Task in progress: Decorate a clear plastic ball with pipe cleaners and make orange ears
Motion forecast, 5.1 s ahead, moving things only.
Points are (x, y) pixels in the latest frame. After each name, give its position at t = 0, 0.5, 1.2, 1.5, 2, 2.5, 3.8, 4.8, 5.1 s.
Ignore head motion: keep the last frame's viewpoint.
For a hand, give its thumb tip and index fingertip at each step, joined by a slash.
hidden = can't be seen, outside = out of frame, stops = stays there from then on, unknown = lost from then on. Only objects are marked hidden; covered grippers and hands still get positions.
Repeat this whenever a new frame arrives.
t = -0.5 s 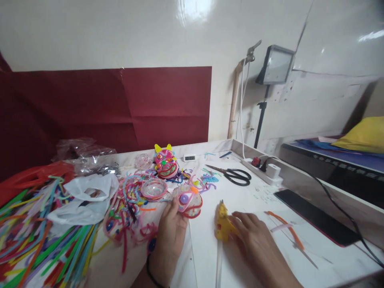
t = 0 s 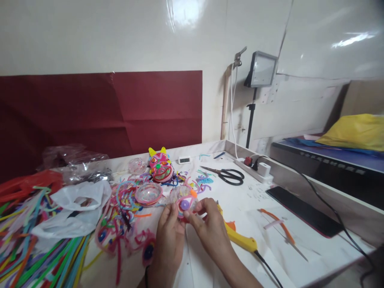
clear plastic ball with purple eyes and orange nose: (183, 202) (184, 202) (186, 199) (186, 198) (187, 198) (187, 197) (195, 204) (196, 201) (197, 200)
left hand: (181, 204)/(181, 204) (183, 204)/(180, 201) (193, 208)/(190, 202) (190, 208)/(188, 202) (190, 208)/(188, 205) (181, 202)/(179, 195) (186, 205)/(190, 199) unknown
right hand: (190, 210)/(196, 212) (189, 209)/(198, 207) (192, 205)/(202, 204) (192, 203)/(202, 202) (191, 204)/(202, 202) (219, 202)/(219, 203) (211, 206)/(204, 209) (213, 201)/(206, 200) (212, 201)/(208, 202)

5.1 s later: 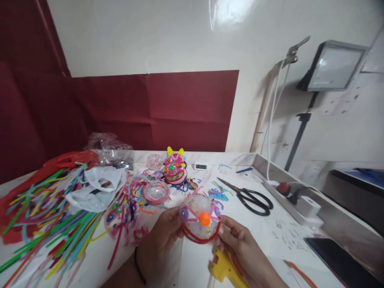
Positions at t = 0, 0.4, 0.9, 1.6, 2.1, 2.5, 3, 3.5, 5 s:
clear plastic ball with purple eyes and orange nose: (200, 218) (200, 220) (200, 219) (201, 218) (201, 215) (195, 211) (196, 210) (196, 214) (194, 213)
left hand: (187, 216)/(194, 209) (185, 216)/(189, 200) (183, 216)/(189, 201) (184, 216)/(189, 203) (188, 217)/(191, 218) (191, 221)/(194, 221) (193, 230)/(194, 221) (194, 234)/(196, 221) (189, 227)/(192, 211)
right hand: (217, 225)/(213, 223) (216, 228)/(213, 228) (215, 228)/(213, 229) (217, 226)/(215, 226) (216, 224)/(214, 219) (226, 217)/(224, 213) (205, 233)/(199, 227) (205, 228)/(202, 229) (203, 224)/(199, 229)

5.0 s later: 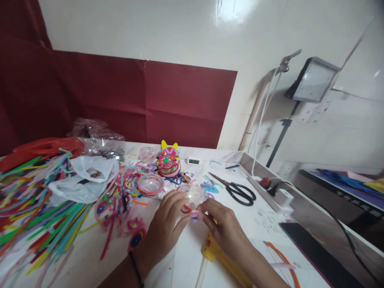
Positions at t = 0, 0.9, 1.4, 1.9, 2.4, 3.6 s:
left hand: (186, 215)/(191, 201) (191, 219)/(183, 189) (190, 217)/(187, 194) (189, 217)/(187, 197) (188, 221)/(188, 209) (189, 216)/(187, 210)
right hand: (200, 212)/(196, 217) (199, 218)/(197, 216) (199, 219)/(197, 220) (200, 219)/(197, 217) (206, 220)/(198, 217) (249, 282)/(228, 247)

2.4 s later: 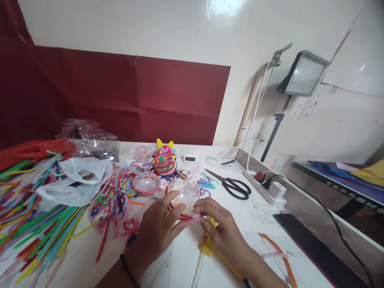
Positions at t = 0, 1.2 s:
right hand: (201, 216)/(193, 215) (244, 274)/(224, 242)

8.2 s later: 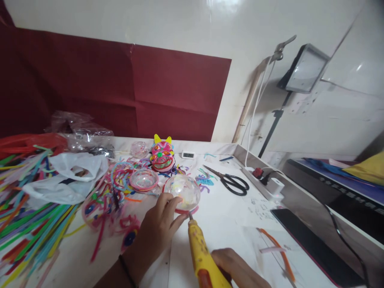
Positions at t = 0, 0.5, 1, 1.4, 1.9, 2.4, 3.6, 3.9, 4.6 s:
clear plastic ball with purple eyes and orange nose: (182, 194) (182, 195) (182, 196) (182, 196) (182, 197) (182, 198) (192, 210) (189, 212) (187, 215)

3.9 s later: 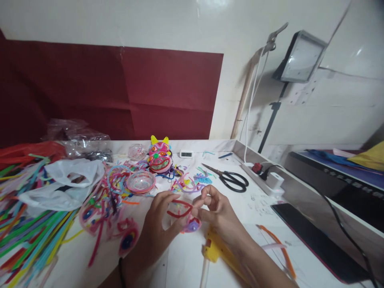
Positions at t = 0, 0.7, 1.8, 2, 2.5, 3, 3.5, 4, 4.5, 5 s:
left hand: (181, 215)/(179, 199) (179, 218)/(178, 205) (180, 219)/(180, 210) (180, 220)/(181, 212) (179, 219)/(180, 210) (181, 218)/(179, 222) (179, 214)/(176, 219) (179, 213)/(176, 219) (176, 207)/(174, 216) (178, 211)/(177, 218)
right hand: (192, 212)/(204, 199) (187, 217)/(202, 204) (188, 214)/(198, 206) (189, 214)/(199, 206) (189, 214)/(198, 205) (185, 219)/(194, 209) (187, 214)/(192, 206) (188, 214)/(192, 205) (192, 204)/(193, 203) (189, 212)/(195, 206)

